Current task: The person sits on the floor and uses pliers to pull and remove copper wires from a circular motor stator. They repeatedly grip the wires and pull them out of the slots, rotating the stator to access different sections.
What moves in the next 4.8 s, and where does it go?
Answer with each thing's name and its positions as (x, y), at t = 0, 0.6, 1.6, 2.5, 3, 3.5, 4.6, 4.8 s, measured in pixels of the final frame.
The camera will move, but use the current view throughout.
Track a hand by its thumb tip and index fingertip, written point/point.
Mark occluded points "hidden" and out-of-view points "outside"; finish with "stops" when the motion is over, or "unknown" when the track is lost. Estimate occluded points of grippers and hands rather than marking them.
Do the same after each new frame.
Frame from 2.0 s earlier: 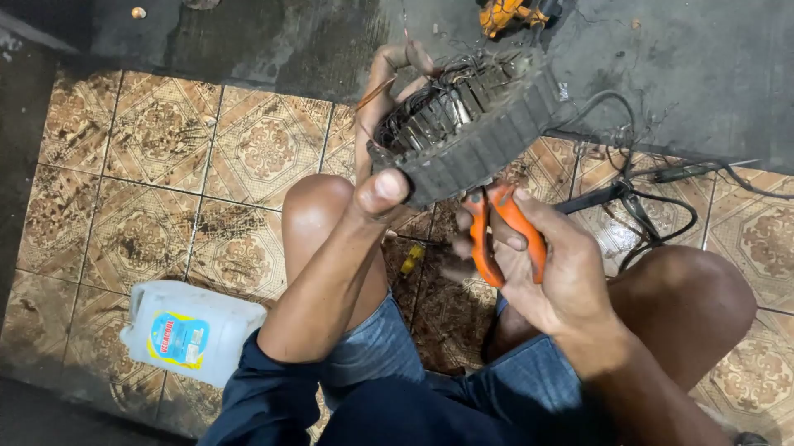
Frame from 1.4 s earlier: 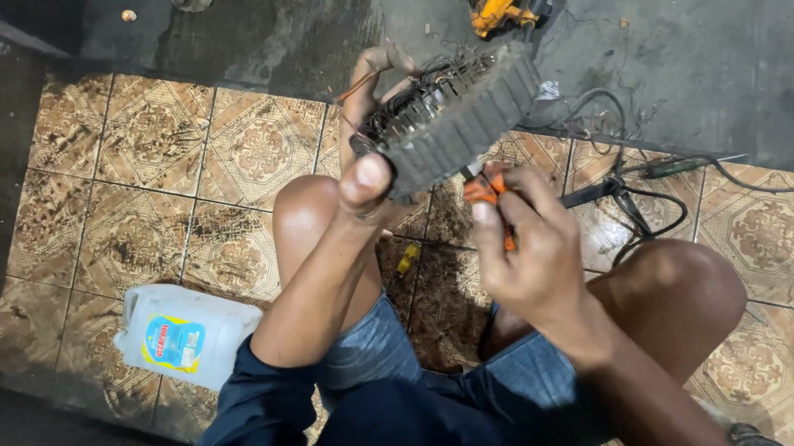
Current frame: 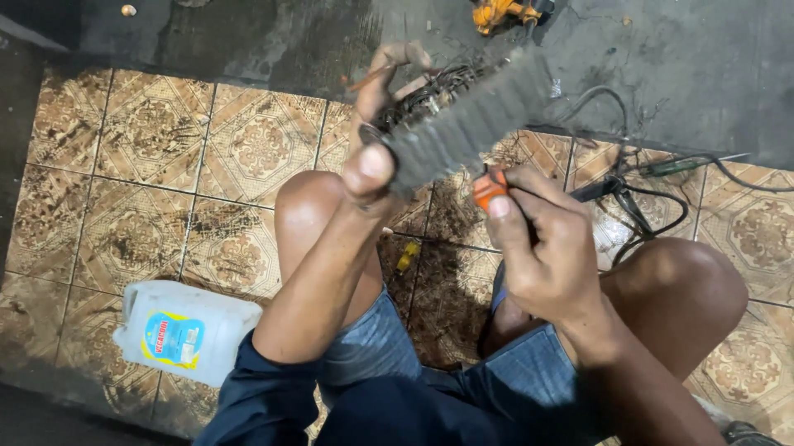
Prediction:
round slotted motor stator: (459, 121) (516, 168) (502, 173) (510, 167) (485, 158) (481, 164) (477, 191) (478, 191)
orange-handled needle-nose pliers: (490, 186) (535, 186) (561, 212) (523, 198) (532, 197) (533, 212) (516, 201) (510, 201)
left hand: (376, 157)/(422, 64) (483, 231)/(457, 87) (473, 247)/(454, 89) (492, 248)/(453, 82) (470, 227)/(424, 71) (463, 242)/(421, 75) (458, 282)/(436, 91) (461, 281)/(403, 87)
right hand: (496, 200)/(479, 199) (613, 200)/(546, 193) (589, 258)/(595, 247) (567, 195)/(542, 184) (554, 254)/(571, 234) (594, 243)/(594, 242) (556, 197)/(523, 222) (562, 192)/(496, 191)

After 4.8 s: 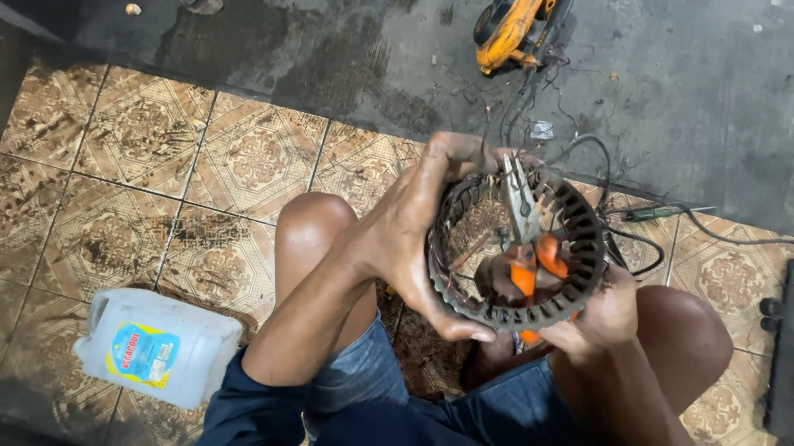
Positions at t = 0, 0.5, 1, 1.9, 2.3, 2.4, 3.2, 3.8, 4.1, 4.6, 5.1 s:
round slotted motor stator: (516, 245) (481, 185) (461, 167) (463, 164) (451, 147) (468, 156) (500, 166) (506, 170) (479, 127) (412, 109) (475, 148)
orange-handled needle-nose pliers: (531, 250) (497, 276) (491, 253) (490, 251) (487, 249) (504, 223) (507, 218) (520, 209) (503, 241) (495, 250) (510, 241)
left hand: (484, 327)/(462, 146) (407, 225)/(447, 116) (388, 210)/(429, 105) (404, 185)/(427, 104) (375, 178)/(414, 103) (393, 180)/(418, 92) (462, 183)/(459, 104) (467, 175)/(477, 113) (419, 111)/(461, 98) (333, 122)/(394, 71) (415, 164)/(441, 107)
right hand: (582, 246)/(519, 240) (525, 294)/(485, 278) (534, 262)/(495, 262) (499, 272)/(484, 255) (528, 260)/(474, 290) (538, 235)/(491, 237) (513, 227)/(493, 230) (545, 215)/(527, 258) (508, 260)/(496, 272) (533, 261)/(504, 283) (520, 257)/(485, 261)

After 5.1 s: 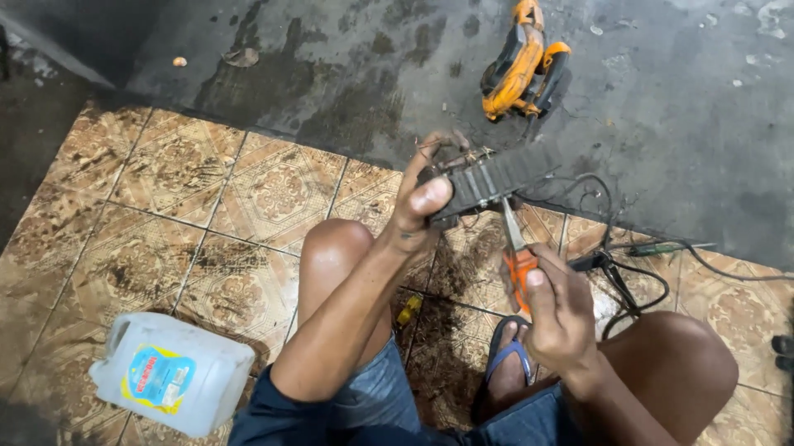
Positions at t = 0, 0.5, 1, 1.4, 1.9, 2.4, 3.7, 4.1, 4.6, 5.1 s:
round slotted motor stator: (490, 177) (502, 187) (503, 191) (480, 164) (485, 171) (509, 182) (466, 179) (495, 180) (463, 172) (504, 198)
orange-handled needle-nose pliers: (521, 259) (515, 256) (512, 253) (513, 243) (528, 240) (510, 250) (522, 267) (504, 270) (515, 267) (523, 266)
left hand: (439, 188)/(460, 143) (465, 194)/(464, 146) (481, 211)/(459, 145) (431, 171)/(448, 137) (427, 181)/(454, 141) (473, 182)/(481, 150) (400, 196)/(446, 136) (446, 201)/(460, 145) (400, 192)/(429, 133) (461, 208)/(472, 146)
right hand: (531, 272)/(498, 278) (526, 269)/(511, 280) (514, 267)/(498, 266) (538, 251)/(520, 276) (551, 243)/(517, 251) (507, 267)/(505, 263) (562, 274)/(534, 291) (525, 279)/(484, 285) (549, 277)/(505, 284) (535, 284)/(513, 286)

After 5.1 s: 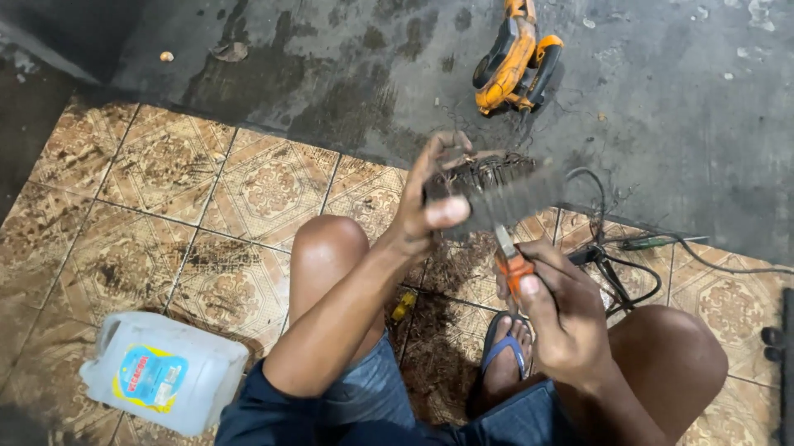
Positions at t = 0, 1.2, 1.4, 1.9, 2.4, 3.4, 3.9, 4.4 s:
round slotted motor stator: (494, 195) (491, 185) (483, 179) (474, 159) (481, 179) (453, 156) (445, 172) (467, 175)
orange-handled needle-nose pliers: (514, 264) (510, 267) (508, 263) (509, 242) (516, 242) (498, 287) (493, 269) (506, 273)
left hand: (450, 206)/(462, 143) (440, 202)/(455, 140) (443, 188)/(447, 136) (436, 166)/(446, 128) (438, 185)/(450, 136) (398, 164)/(427, 133) (378, 193)/(417, 125) (412, 198)/(445, 138)
right hand: (526, 281)/(505, 284) (515, 283)/(501, 265) (510, 279)/(504, 266) (533, 261)/(496, 253) (529, 251)/(498, 271) (503, 305)/(498, 300) (524, 282)/(493, 268) (510, 293)/(492, 283)

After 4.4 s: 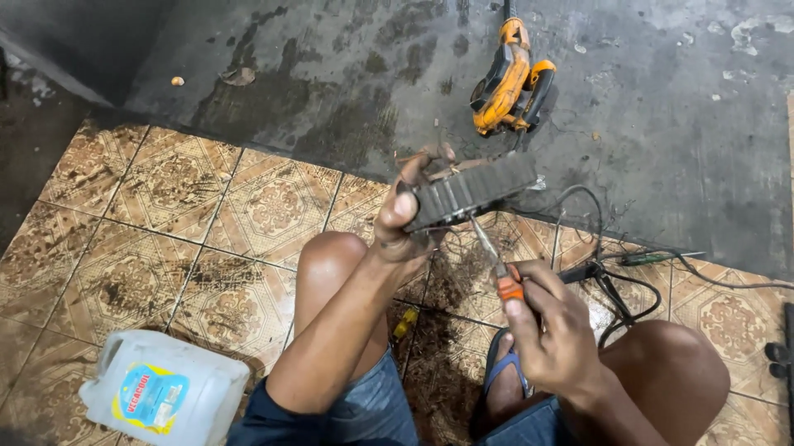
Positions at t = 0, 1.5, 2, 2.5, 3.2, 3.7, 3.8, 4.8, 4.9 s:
round slotted motor stator: (469, 190) (514, 221) (433, 176) (430, 179) (478, 196) (443, 188) (446, 193) (480, 220) (472, 211)
orange-handled needle-nose pliers: (507, 284) (508, 271) (515, 329) (526, 283) (567, 296) (550, 288) (524, 284) (514, 269) (499, 264)
left hand: (417, 211)/(447, 155) (488, 234)/(482, 178) (365, 173)/(421, 140) (366, 197)/(411, 144) (413, 206)/(456, 160) (379, 199)/(434, 151) (386, 206)/(435, 153) (435, 234)/(451, 169) (422, 222)/(447, 159)
right hand: (511, 303)/(494, 294) (502, 296)/(508, 286) (525, 350)/(513, 340) (559, 296)/(540, 279) (583, 313)/(554, 307) (585, 314)/(561, 286) (553, 288)/(508, 285) (521, 282)/(509, 279) (524, 277)/(492, 282)

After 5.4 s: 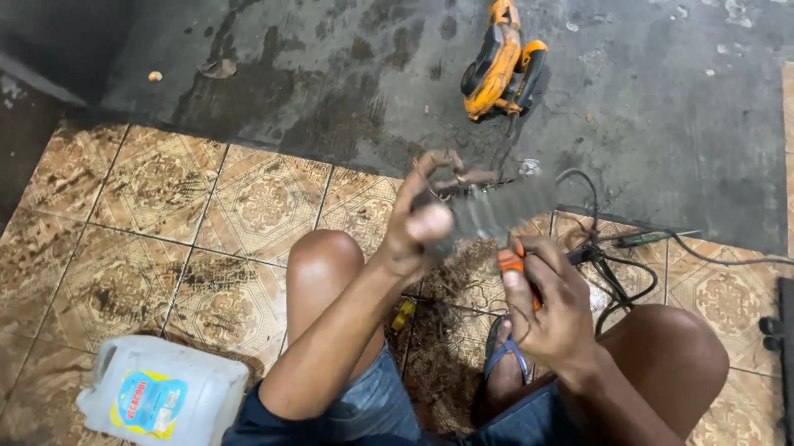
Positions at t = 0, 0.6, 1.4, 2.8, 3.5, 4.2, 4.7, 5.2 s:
round slotted motor stator: (488, 208) (496, 228) (499, 212) (480, 188) (438, 161) (457, 186) (506, 226) (436, 167)
orange-handled needle-nose pliers: (510, 258) (510, 268) (515, 245) (514, 233) (522, 276) (505, 267) (506, 276) (536, 304)
left hand: (441, 215)/(459, 165) (467, 240)/(473, 172) (458, 218)/(471, 169) (433, 182)/(456, 157) (376, 163)/(428, 134) (392, 204)/(435, 146) (471, 230)/(472, 167) (369, 175)/(420, 137)
right hand: (511, 275)/(503, 267) (511, 286)/(515, 274) (539, 248)/(497, 249) (522, 222)/(511, 262) (522, 302)/(504, 284) (518, 278)/(491, 286) (506, 292)/(503, 279) (553, 321)/(541, 316)

